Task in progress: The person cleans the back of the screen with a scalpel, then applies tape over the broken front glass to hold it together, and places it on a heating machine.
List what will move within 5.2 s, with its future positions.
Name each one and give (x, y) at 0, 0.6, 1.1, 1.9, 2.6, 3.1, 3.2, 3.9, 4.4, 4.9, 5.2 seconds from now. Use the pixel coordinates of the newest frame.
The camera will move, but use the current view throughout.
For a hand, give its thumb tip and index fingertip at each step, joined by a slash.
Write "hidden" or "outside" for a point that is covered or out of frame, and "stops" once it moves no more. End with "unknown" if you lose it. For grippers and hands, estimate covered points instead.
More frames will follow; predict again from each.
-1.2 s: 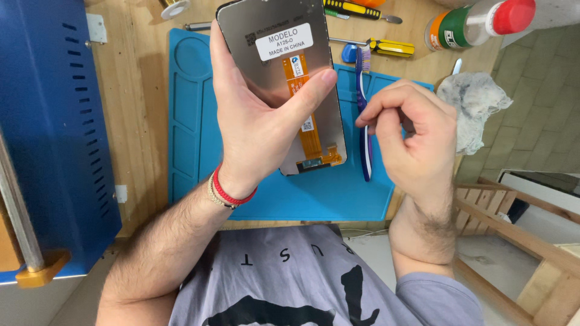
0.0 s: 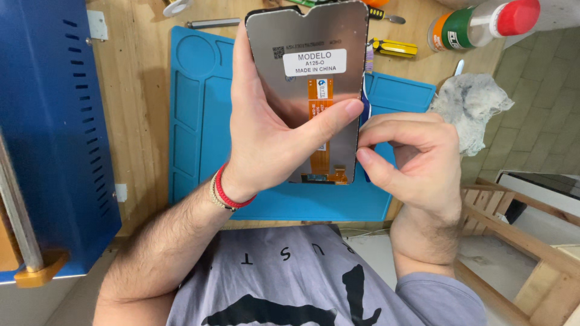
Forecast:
cracked phone screen with orange flex cable: (311, 95) (344, 116) (346, 122) (367, 134) (333, 126) (339, 137) (338, 135) (340, 128) (334, 141) (344, 137) (344, 135)
left hand: (358, 104)/(290, 21) (374, 122)/(339, 59) (362, 111)/(355, 66) (373, 154)/(378, 100) (344, 91)/(324, 67) (363, 110)/(339, 84) (361, 106)/(337, 81) (357, 102)/(336, 86) (354, 97)/(330, 79) (366, 113)/(344, 93) (363, 114)/(340, 95)
right hand: (358, 147)/(360, 151) (381, 116)/(384, 128) (369, 132)/(383, 118) (391, 118)/(402, 102) (354, 174)/(361, 158) (385, 127)/(385, 128) (383, 126)/(384, 125) (380, 111)/(380, 116) (406, 94)/(396, 109) (400, 102)/(394, 98) (397, 105)/(396, 100)

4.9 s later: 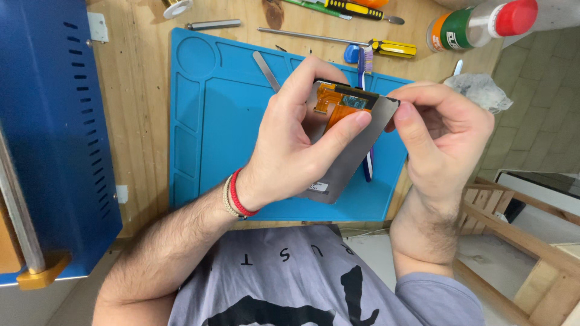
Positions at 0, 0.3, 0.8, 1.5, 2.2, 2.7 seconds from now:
cracked phone screen with orange flex cable: (344, 138) (344, 136) (347, 142) (345, 127) (340, 130) (335, 122)
left hand: (366, 114)/(344, 94) (364, 116)/(340, 96) (369, 122)/(349, 105) (347, 165)/(345, 185) (352, 184)/(394, 164) (352, 178)/(394, 158)
right hand: (400, 103)/(394, 99) (397, 106)/(396, 100) (408, 105)/(397, 104) (417, 157)/(441, 164) (437, 159)/(427, 180) (427, 162)/(431, 188)

